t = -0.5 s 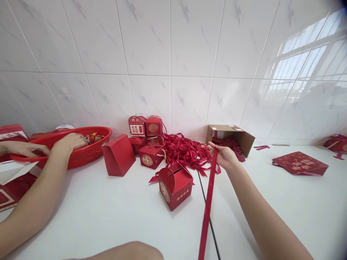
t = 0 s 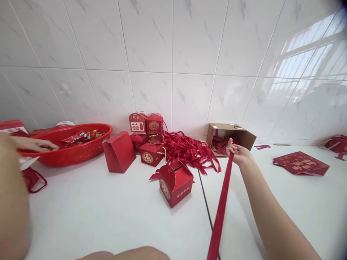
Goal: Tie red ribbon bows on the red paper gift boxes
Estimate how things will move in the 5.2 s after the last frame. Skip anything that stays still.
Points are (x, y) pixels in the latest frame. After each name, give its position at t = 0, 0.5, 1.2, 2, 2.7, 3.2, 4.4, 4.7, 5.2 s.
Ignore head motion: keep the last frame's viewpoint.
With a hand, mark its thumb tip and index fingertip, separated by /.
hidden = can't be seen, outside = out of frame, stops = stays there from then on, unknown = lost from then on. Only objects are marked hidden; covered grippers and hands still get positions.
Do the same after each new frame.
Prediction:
red paper gift box with gold lettering: (176, 184) (176, 184) (176, 184) (178, 188) (178, 188) (178, 186) (194, 191) stops
red satin ribbon: (223, 199) (232, 198) (228, 215) (228, 217) (229, 212) (224, 200) (215, 208) (214, 208) (213, 198)
right hand: (230, 146)/(232, 140) (241, 131)/(241, 129) (190, 168)/(197, 177) (188, 169)/(194, 176) (190, 174)/(195, 169) (197, 160)/(197, 159) (185, 166)/(192, 173) (184, 166)/(189, 173) (217, 187)/(216, 176)

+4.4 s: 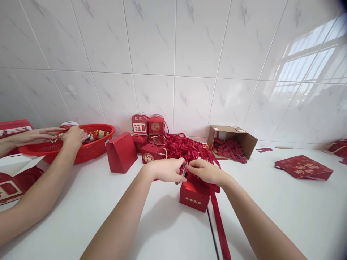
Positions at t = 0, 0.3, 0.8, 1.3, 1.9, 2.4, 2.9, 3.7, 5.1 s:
red paper gift box with gold lettering: (195, 192) (195, 192) (194, 190) (184, 184) (186, 182) (186, 182) (186, 182) (186, 182) (196, 206)
red satin ribbon: (216, 209) (215, 209) (214, 200) (207, 202) (206, 194) (199, 164) (200, 161) (203, 160) (222, 169)
left hand: (186, 182)/(180, 174) (182, 172)/(181, 174) (151, 151)/(148, 156) (181, 171)/(176, 170) (164, 176)/(165, 177) (170, 164)/(176, 148) (174, 141)/(173, 141) (163, 131)/(162, 127) (177, 130)/(178, 132)
right hand: (186, 167)/(193, 174) (185, 167)/(191, 174) (218, 189)/(217, 178) (199, 177)/(203, 179) (208, 196)/(200, 189) (207, 165)/(201, 149) (219, 142)/(220, 132) (222, 134)/(220, 134) (251, 124)/(244, 130)

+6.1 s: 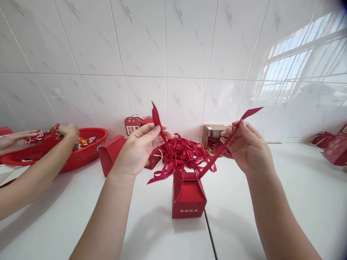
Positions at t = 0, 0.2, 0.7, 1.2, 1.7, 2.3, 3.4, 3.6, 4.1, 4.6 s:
red paper gift box with gold lettering: (188, 197) (184, 200) (184, 200) (184, 200) (184, 200) (184, 200) (191, 213) (192, 214) (190, 223) (190, 223)
red satin ribbon: (210, 162) (206, 166) (198, 145) (182, 153) (192, 177) (185, 184) (189, 190) (189, 192) (187, 190) (188, 189)
left hand: (161, 127)/(166, 131) (166, 129)/(170, 134) (194, 148)/(193, 156) (183, 140)/(185, 151) (125, 174)/(124, 182) (174, 188)/(167, 188) (184, 195)/(190, 183) (181, 198)/(189, 184) (184, 195)/(183, 196) (177, 186)/(176, 195)
right hand: (239, 122)/(234, 126) (226, 127)/(223, 132) (195, 146)/(190, 149) (197, 150)/(183, 152) (236, 169)/(240, 175) (198, 181)/(196, 174) (187, 194)/(194, 201) (193, 195)/(198, 197) (196, 199)/(200, 200) (203, 190)/(206, 189)

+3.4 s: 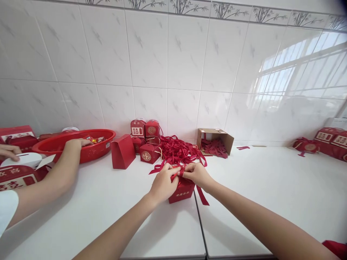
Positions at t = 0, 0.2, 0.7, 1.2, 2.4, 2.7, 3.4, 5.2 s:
red paper gift box with gold lettering: (183, 188) (183, 188) (182, 190) (182, 190) (265, 164) (274, 160) stops
red satin ribbon: (182, 171) (182, 173) (180, 171) (181, 172) (262, 154) (276, 151) stops
red satin ribbon: (158, 168) (158, 168) (158, 168) (158, 168) (158, 168) (158, 168) (163, 165) (168, 176)
left hand: (179, 175)/(184, 169) (176, 177)/(183, 170) (178, 174)/(178, 177) (174, 169)/(172, 177) (163, 175)/(163, 175) (162, 177)/(163, 175) (164, 171)/(165, 171) (146, 160)/(144, 159)
right hand: (180, 174)/(186, 179) (185, 176)/(188, 177) (187, 178)/(190, 178) (193, 174)/(195, 173) unknown

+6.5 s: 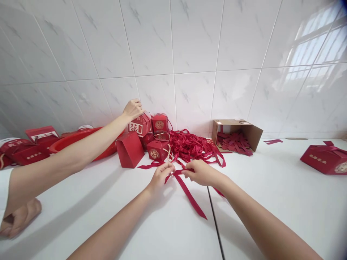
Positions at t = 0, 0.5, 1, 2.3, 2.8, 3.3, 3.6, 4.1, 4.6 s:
red gift box with gold rope handle: (158, 150) (159, 151) (178, 218) outside (182, 254) (183, 257) (183, 257) (187, 257) (188, 243)
red satin ribbon: (201, 177) (217, 185) (219, 199) (213, 238) outside (180, 225) (182, 224) (172, 216) (176, 208)
left hand: (172, 166)/(173, 170) (165, 153)/(150, 146) (167, 241)/(161, 190) (179, 206)/(183, 212) (160, 223)/(160, 212) (156, 220)/(154, 208) (155, 220)/(153, 209) (160, 203)/(162, 217) (152, 201)/(153, 201)
right hand: (183, 172)/(189, 180) (199, 152)/(206, 162) (196, 170)/(205, 185) (185, 215)/(180, 205) (231, 221)/(225, 246) (178, 209)/(185, 232) (179, 208)/(186, 231) (171, 209)/(175, 228) (209, 217)/(207, 216)

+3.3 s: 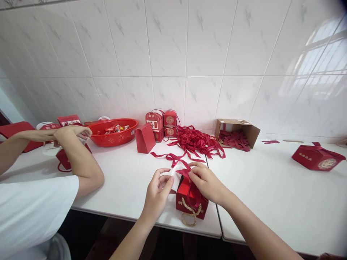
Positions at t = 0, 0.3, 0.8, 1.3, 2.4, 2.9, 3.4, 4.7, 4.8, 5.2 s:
red satin ribbon: (190, 181) (191, 180) (185, 176) (186, 175) (196, 179) (196, 183) (197, 181) (214, 168) (213, 164) (213, 158)
left hand: (175, 175)/(171, 172) (174, 175)/(170, 172) (178, 166)/(177, 176) (169, 168)/(169, 169) (186, 171)/(173, 179) (183, 176)/(170, 184) (175, 190)/(168, 208) (167, 141)/(168, 140) (173, 134)/(176, 134) (196, 125)/(199, 135)
right hand: (189, 172)/(193, 185) (190, 172)/(194, 185) (184, 172)/(185, 184) (209, 179)/(208, 181) (214, 180)/(218, 186) (214, 180)/(220, 189) (216, 194)/(223, 213) (243, 141)/(240, 142) (237, 135)/(233, 137) (227, 125)/(225, 128)

